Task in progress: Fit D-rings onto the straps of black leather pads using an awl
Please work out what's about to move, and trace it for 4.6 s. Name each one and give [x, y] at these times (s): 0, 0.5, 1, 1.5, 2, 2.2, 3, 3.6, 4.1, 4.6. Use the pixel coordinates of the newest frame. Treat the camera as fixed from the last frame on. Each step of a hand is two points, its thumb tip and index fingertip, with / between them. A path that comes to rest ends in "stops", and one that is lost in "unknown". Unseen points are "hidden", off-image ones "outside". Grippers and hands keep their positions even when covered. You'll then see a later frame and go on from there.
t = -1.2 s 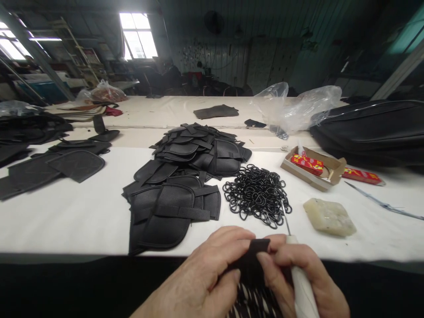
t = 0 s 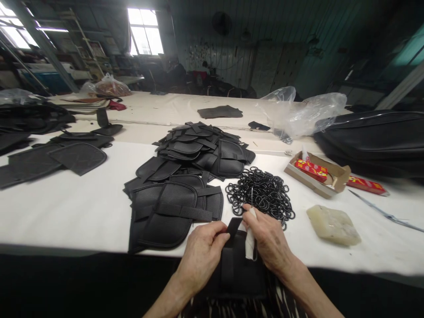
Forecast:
white-handled awl: [251, 230] [257, 231] [268, 239] [275, 245] [268, 232] [265, 229] [256, 245] [252, 244] [257, 242] [254, 244]
black D-ring: hidden hidden [261, 229] [262, 235] [250, 217] [248, 217] [244, 219] [241, 221] [244, 217] [241, 219]
left hand: [227, 234]/[227, 246] [227, 233]/[227, 245] [235, 234]/[235, 246] [235, 230]/[231, 248] [235, 231]/[238, 243] [234, 230]/[237, 248] [234, 229]/[233, 249] stops
right hand: [248, 220]/[243, 226] [254, 225]/[249, 229] [267, 235]/[259, 238] [268, 236]/[266, 242] [256, 220]/[255, 224] [255, 217]/[252, 220] [253, 232]/[242, 230] [248, 232]/[241, 233] [253, 229]/[245, 230] [249, 235]/[243, 238]

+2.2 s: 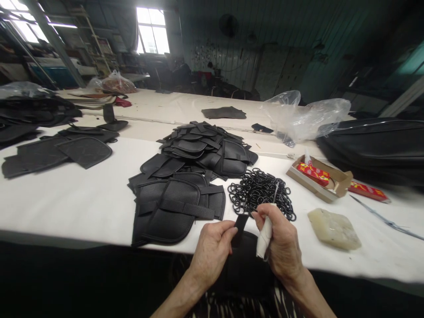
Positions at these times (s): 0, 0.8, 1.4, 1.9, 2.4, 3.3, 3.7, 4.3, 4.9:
white-handled awl: [267, 228] [259, 242] [254, 242] [259, 240] [256, 242] [258, 248] [259, 245] [261, 250] [268, 241]
black D-ring: [251, 216] [247, 217] [244, 219] [248, 216] [244, 217] [245, 217] [245, 220] stops
left hand: [236, 228]/[238, 245] [236, 227]/[234, 246] [235, 227]/[233, 246] [235, 227]/[235, 245] [235, 227]/[235, 247] [235, 228]/[240, 242] [237, 228]/[245, 235] [236, 229]/[244, 237] [238, 222]/[239, 235]
right hand: [258, 216]/[255, 218] [256, 230]/[245, 227] [251, 230]/[243, 231] [256, 227]/[248, 228] [251, 233]/[245, 235] [254, 238]/[246, 241] [256, 238]/[247, 240] [258, 243]/[249, 245] [254, 226]/[255, 234]

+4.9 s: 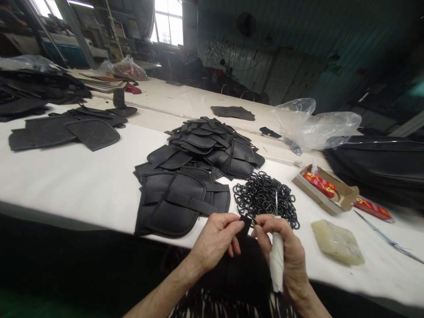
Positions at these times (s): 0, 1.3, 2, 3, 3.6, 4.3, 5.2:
white-handled awl: [277, 246] [272, 252] [272, 253] [263, 304] [261, 287] [256, 294] [261, 294]
black leather pad with strap: [245, 266] [242, 269] [245, 269] [243, 248] [242, 252] [242, 257] [242, 260]
black D-ring: [252, 223] [243, 232] [245, 231] [240, 244] [244, 250] [244, 253] [244, 255]
left hand: [245, 223]/[245, 236] [242, 233]/[252, 230] [241, 237]/[242, 227] [244, 243]/[249, 248] [242, 252]/[249, 259] [247, 257]/[250, 271] [246, 261]/[250, 274]
right hand: [262, 229]/[263, 238] [255, 237]/[257, 242] [254, 234]/[260, 244] [257, 283]/[245, 296] [251, 266]/[248, 270] [252, 272]/[246, 281] [253, 270]/[251, 277]

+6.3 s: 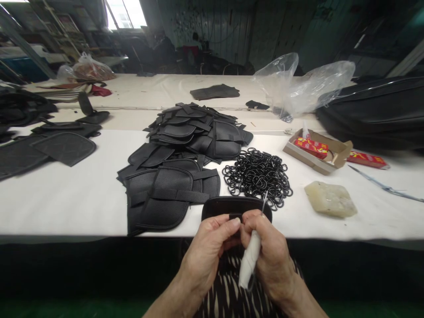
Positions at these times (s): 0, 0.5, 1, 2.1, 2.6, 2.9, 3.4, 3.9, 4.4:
white-handled awl: [253, 246] [251, 256] [251, 262] [253, 265] stops
black leather pad with strap: [237, 222] [236, 226] [236, 227] [236, 232] stops
black D-ring: [237, 217] [237, 221] [238, 224] [239, 227] stops
left hand: [243, 221]/[249, 230] [242, 223]/[241, 237] [241, 223]/[248, 234] [240, 230]/[244, 242] [239, 230]/[244, 242] [240, 229]/[245, 242] [240, 228]/[248, 236] [241, 230]/[249, 233] [242, 230]/[246, 241]
right hand: [249, 230]/[249, 246] [248, 237]/[242, 252] [246, 240]/[240, 246] [246, 244]/[243, 251] [246, 245]/[240, 251] [247, 246]/[240, 252] [247, 248]/[239, 254] [247, 248]/[240, 250] [249, 247]/[242, 252]

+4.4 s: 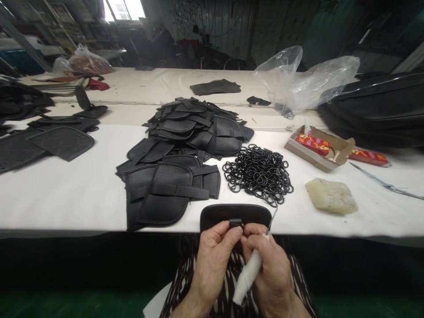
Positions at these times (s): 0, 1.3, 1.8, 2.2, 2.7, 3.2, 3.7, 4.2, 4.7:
white-handled awl: [253, 262] [254, 260] [254, 258] [254, 257] [257, 272] [253, 272] [250, 273] [249, 274] [254, 275]
left hand: [242, 226]/[246, 237] [242, 230]/[242, 245] [242, 230]/[244, 244] [241, 228]/[243, 245] [237, 223]/[244, 235] [234, 221]/[237, 237] [234, 222]/[235, 236] [238, 223]/[241, 234] [238, 225]/[242, 234]
right hand: [249, 243]/[242, 248] [248, 241]/[247, 251] [248, 239]/[246, 251] [248, 237]/[245, 248] [249, 251]/[244, 253] [246, 256]/[239, 258] [248, 255]/[238, 253] [247, 256]/[237, 255] [249, 255]/[240, 259]

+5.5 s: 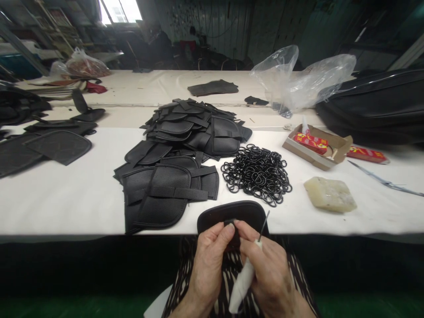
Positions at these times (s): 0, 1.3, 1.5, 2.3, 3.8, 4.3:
white-handled awl: [248, 268] [252, 274] [251, 274] [256, 274] outside [395, 225]
left hand: [234, 226]/[241, 235] [233, 225]/[236, 240] [234, 224]/[235, 242] [235, 226]/[241, 235] unknown
right hand: [248, 248]/[235, 245] [250, 256]/[241, 257] [249, 257]/[239, 256] [251, 255]/[243, 261] [407, 219]/[399, 231] [365, 202]/[366, 214]

